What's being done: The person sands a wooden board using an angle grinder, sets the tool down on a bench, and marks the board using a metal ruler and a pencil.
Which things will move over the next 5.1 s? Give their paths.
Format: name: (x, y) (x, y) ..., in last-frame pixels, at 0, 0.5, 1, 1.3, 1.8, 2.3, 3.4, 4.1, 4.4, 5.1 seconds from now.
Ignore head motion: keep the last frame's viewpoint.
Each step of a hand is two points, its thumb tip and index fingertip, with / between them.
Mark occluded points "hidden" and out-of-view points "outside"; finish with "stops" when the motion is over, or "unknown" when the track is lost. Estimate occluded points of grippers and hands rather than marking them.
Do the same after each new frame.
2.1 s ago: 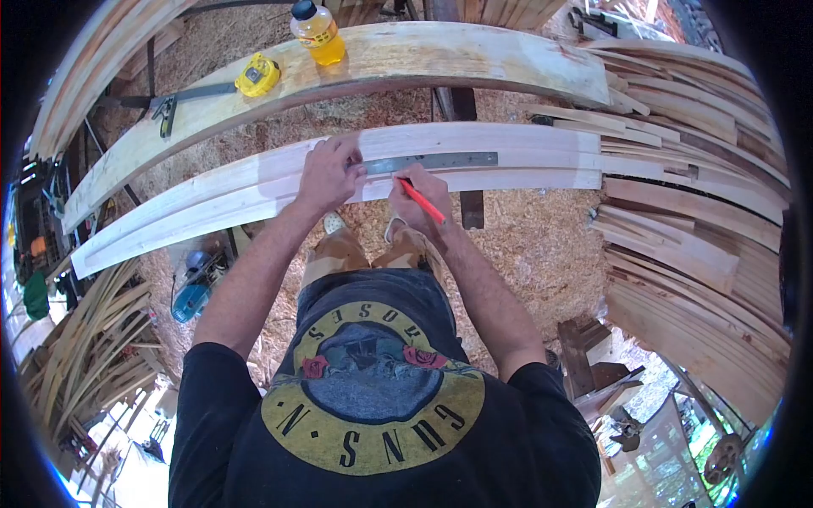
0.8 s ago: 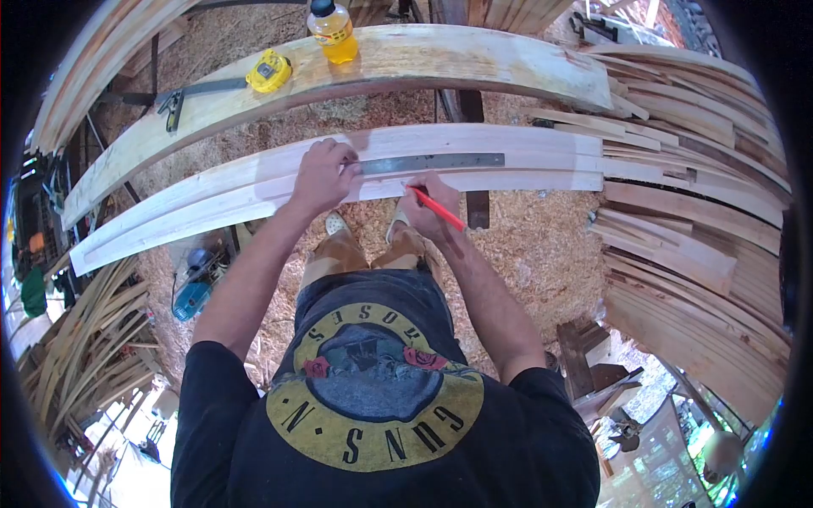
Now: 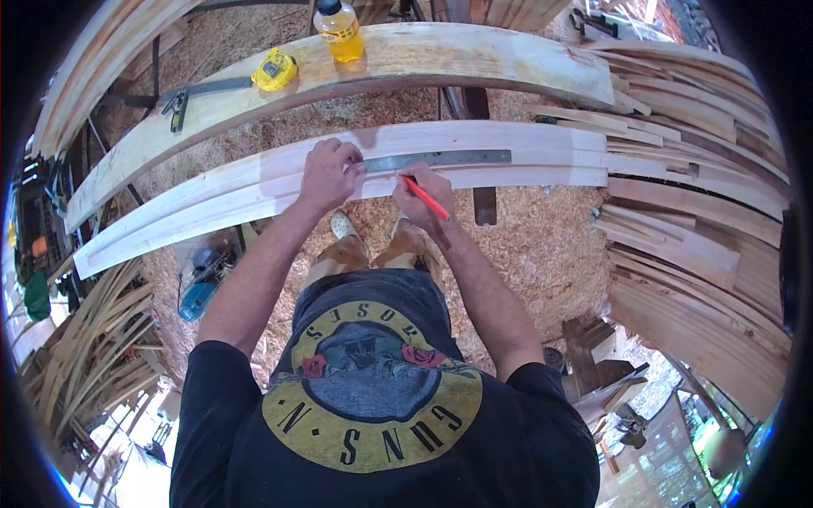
red carpenter pencil: (424, 197) (423, 196) (422, 196) (462, 207) (502, 234) (499, 229) (527, 202) (548, 210) (539, 209) (524, 194)
right hand: (400, 180)/(405, 175) (400, 180)/(406, 174) (399, 178)/(404, 173) (428, 186)/(429, 183) (479, 215)/(475, 213) (477, 215)/(475, 212) (510, 194)/(512, 163) (533, 198)/(521, 186) (522, 203)/(516, 189) (512, 193)/(514, 181)

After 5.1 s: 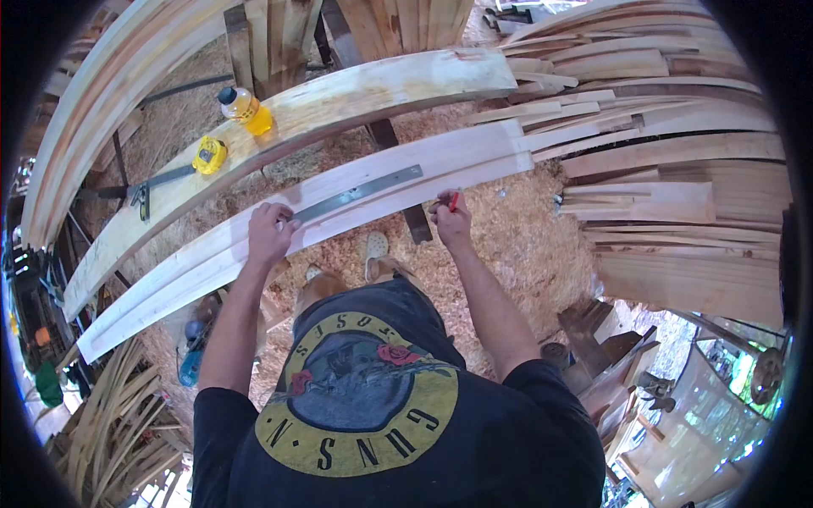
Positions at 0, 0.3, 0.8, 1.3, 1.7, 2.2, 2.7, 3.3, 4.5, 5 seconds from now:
red carpenter pencil: (452, 203) (454, 196) (488, 193) (481, 175) (446, 188) (417, 208) (413, 211) (383, 223) (419, 159) (428, 156)
right hand: (440, 206)/(439, 194) (442, 200)/(440, 196) (465, 196)/(465, 174) (456, 193)/(456, 161) (448, 200)/(447, 164) (424, 215)/(413, 178) (418, 220)/(409, 180) (394, 232)/(382, 191) (412, 172)/(419, 163) (417, 174)/(427, 174)

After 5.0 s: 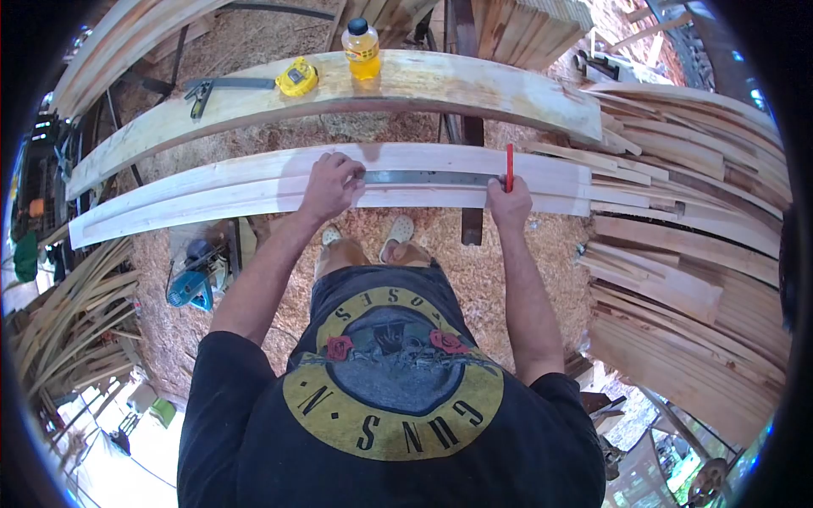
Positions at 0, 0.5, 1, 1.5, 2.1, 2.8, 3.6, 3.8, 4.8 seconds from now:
red carpenter pencil: (509, 169) (509, 168) (473, 205) (398, 207) (396, 208) (395, 208) (405, 235) (395, 227) (375, 214)
right hand: (494, 181)/(502, 184) (496, 178)/(503, 179) (453, 194)/(440, 197) (375, 193)/(380, 186) (373, 194)/(378, 187) (372, 193)/(376, 186) (382, 220)/(384, 214) (373, 208)/(377, 201) (357, 196)/(360, 189)

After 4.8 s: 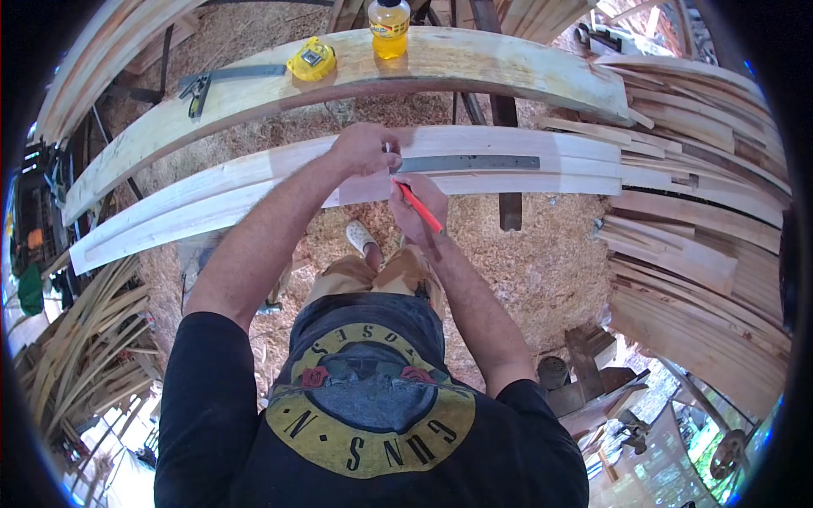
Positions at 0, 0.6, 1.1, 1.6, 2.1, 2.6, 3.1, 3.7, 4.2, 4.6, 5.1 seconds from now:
metal ruler: (464, 163) (463, 162) (463, 162) (468, 162) (458, 159) (332, 173) (320, 176) stops
red carpenter pencil: (418, 206) (418, 206) (418, 205) (538, 203) (532, 151) (414, 143) (401, 149) (400, 151) (431, 179) (402, 195) (398, 197)
left hand: (393, 163)/(392, 156) (394, 162)/(392, 156) (395, 162)/(391, 155) (403, 170)/(405, 155) (384, 168)/(390, 155) (262, 193)/(264, 183) (251, 197)/(253, 185) (250, 199)/(254, 185) (250, 199)/(260, 181) stops
right hand: (395, 187)/(399, 179) (395, 188)/(397, 179) (395, 185)/(398, 178) (518, 202)/(517, 187) (527, 165)/(526, 153) (407, 160)/(403, 159) (392, 160)/(394, 165) (391, 164)/(395, 164) (402, 169)/(390, 182) (371, 186)/(373, 179) (366, 185)/(370, 177)

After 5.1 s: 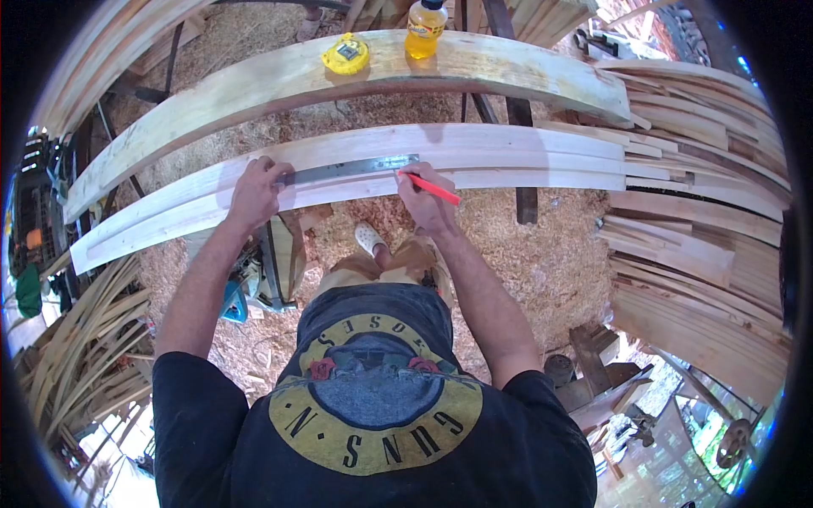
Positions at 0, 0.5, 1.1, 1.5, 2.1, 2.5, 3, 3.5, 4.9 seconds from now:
red carpenter pencil: (431, 188) (430, 189) (430, 189) (428, 189) (431, 190) (417, 190) stops

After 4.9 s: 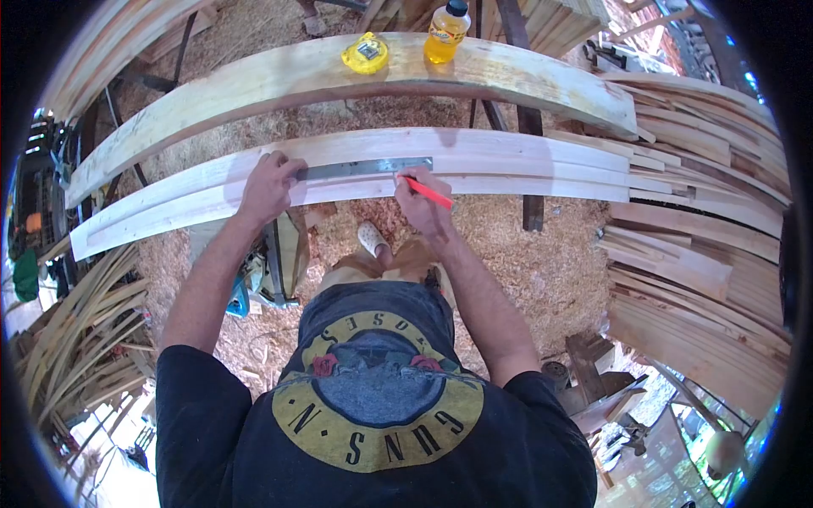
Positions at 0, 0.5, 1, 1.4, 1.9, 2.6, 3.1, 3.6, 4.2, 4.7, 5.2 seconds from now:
red carpenter pencil: (426, 192) (429, 192) (404, 190) (399, 190) (398, 189) (396, 189) (402, 189) (377, 191) (388, 189) stops
right hand: (399, 179)/(402, 173) (398, 182)/(403, 177) (373, 180)/(379, 174) (369, 179)/(376, 173) (368, 178)/(375, 173) (368, 178)/(375, 174) (368, 179)/(375, 175) (346, 184)/(350, 178) (356, 180)/(361, 175) stops

